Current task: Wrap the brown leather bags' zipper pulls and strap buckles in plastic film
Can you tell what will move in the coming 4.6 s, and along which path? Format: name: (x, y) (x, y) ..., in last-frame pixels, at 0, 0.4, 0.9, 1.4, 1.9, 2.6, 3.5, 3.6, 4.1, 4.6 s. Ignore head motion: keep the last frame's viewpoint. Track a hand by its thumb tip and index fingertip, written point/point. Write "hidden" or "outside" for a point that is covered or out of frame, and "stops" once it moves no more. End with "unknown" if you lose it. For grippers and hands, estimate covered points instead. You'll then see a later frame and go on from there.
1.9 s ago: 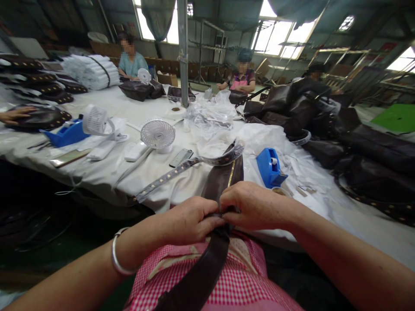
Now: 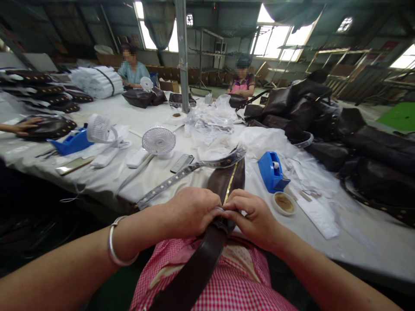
narrow clear plastic sleeve: (221, 209) (222, 213) (220, 214) (219, 216) (221, 217) (224, 218) (222, 215) (222, 213) hidden hidden
left hand: (220, 211)/(213, 217) (222, 216)/(216, 221) (218, 215)/(211, 213) (224, 217)/(216, 216) (219, 218)/(215, 217) (225, 218)/(218, 218) (224, 215)/(215, 216) (224, 215)/(216, 216) (221, 212)/(216, 220) (223, 206)/(216, 212)
right hand: (223, 211)/(223, 217) (230, 216)/(224, 218) (230, 219)/(221, 219) (224, 225)/(218, 224) (221, 222)/(222, 231) (230, 214)/(233, 225) (226, 215)/(224, 218) (224, 216)/(222, 218) (225, 217)/(228, 221) (228, 215)/(226, 216)

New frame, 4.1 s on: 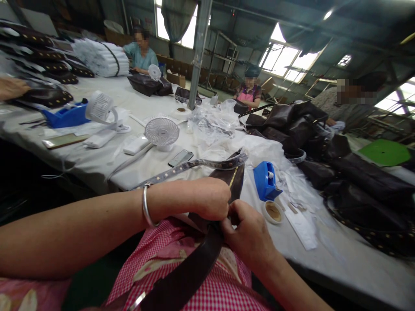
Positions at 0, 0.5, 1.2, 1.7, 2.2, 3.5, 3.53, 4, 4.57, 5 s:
brown leather bag with gold zipper and buckle strap: (230, 190) (230, 192) (233, 193) (220, 221) (231, 193) (243, 181) (243, 181) (237, 189) (230, 193) (231, 190)
narrow clear plastic sleeve: hidden hidden hidden hidden hidden (227, 215) (228, 216) (229, 206) (223, 211) (223, 206)
left hand: (224, 209)/(219, 216) (228, 203)/(219, 209) (230, 205)/(227, 209) (235, 206)/(233, 210) (223, 223)/(214, 227) (226, 225)/(225, 224) (228, 226)/(226, 225) (231, 206)/(224, 206) (228, 208)/(216, 215) (233, 202)/(216, 207)
right hand: (225, 215)/(229, 219) (231, 213)/(228, 213) (232, 220)/(226, 222) (228, 211)/(230, 213) (237, 212)/(231, 207) (220, 207)/(220, 215) (220, 209)/(221, 217) (230, 190)/(222, 189) (238, 213)/(231, 212) (228, 214)/(223, 217)

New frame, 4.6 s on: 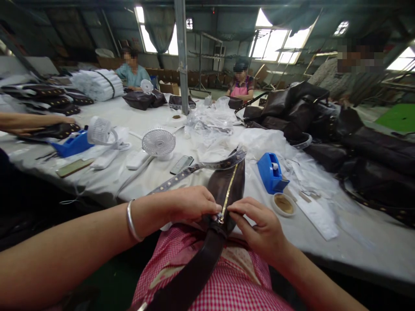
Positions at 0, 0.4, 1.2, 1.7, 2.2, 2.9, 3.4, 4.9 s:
narrow clear plastic sleeve: (219, 214) (218, 209) (218, 207) (221, 207) (222, 208) (221, 210) (221, 211) (206, 201)
left hand: (224, 210)/(212, 220) (226, 204)/(211, 211) (221, 199)/(213, 213) (224, 201)/(209, 211) (223, 206)/(216, 216) (222, 204)/(217, 215) (222, 209)/(216, 225) unknown
right hand: (234, 215)/(226, 214) (223, 217)/(220, 220) (227, 214)/(219, 211) (227, 215)/(223, 216) (224, 208)/(225, 216) (223, 215)/(222, 211) (221, 211)/(227, 217) (217, 219)/(217, 225)

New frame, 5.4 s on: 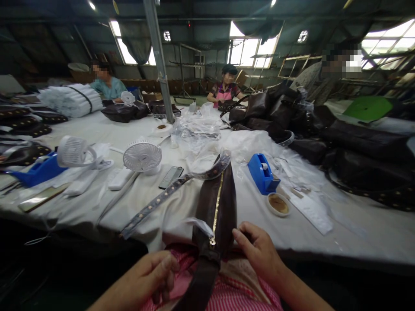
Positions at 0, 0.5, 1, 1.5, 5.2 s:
brown leather bag with gold zipper and buckle strap: (215, 212) (216, 187) (215, 197) (217, 216) (231, 196)
left hand: (175, 252)/(179, 270) (211, 218)/(207, 202) (200, 199)/(202, 215) (208, 230)/(211, 248) (224, 191)/(220, 195)
right hand: (232, 232)/(237, 244) (225, 214)/(227, 201) (226, 219)/(223, 215) (212, 195)/(206, 199) (281, 174)/(278, 182)

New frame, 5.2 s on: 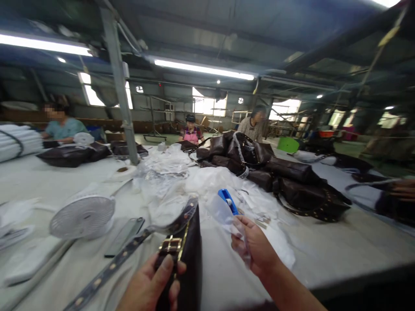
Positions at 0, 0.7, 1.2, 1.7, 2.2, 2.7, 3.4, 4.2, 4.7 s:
brown leather bag with gold zipper and buckle strap: (185, 259) (160, 279) (158, 289) outside outside outside outside outside outside
wide clear plastic sleeve: (232, 223) (169, 295) (176, 286) (182, 277) (184, 244) (181, 244) (174, 249) (171, 257) (173, 258)
left hand: (174, 257)/(177, 259) (165, 272)/(161, 264) (156, 287)/(165, 272) (166, 280)/(162, 274) (168, 278)/(175, 294) (163, 274)/(172, 289) (171, 283)/(178, 301) (174, 288)/(180, 306) (172, 281)/(178, 301)
right hand: (232, 218)/(234, 225) outside unknown

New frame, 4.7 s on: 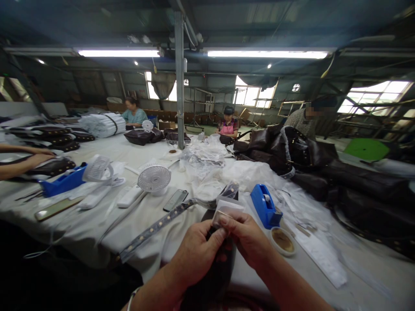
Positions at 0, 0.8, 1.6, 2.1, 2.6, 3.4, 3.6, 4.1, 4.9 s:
brown leather bag with gold zipper and buckle strap: (219, 257) (217, 262) (214, 260) (215, 225) (217, 235) (218, 233) (219, 235) (221, 232) (217, 246)
wide clear plastic sleeve: (228, 213) hidden (215, 211) (216, 221) (221, 225) (209, 240) (212, 245) (215, 256) outside
left hand: (228, 226)/(230, 242) (222, 231)/(222, 236) (215, 226)/(218, 225) (204, 275)/(200, 270) unknown

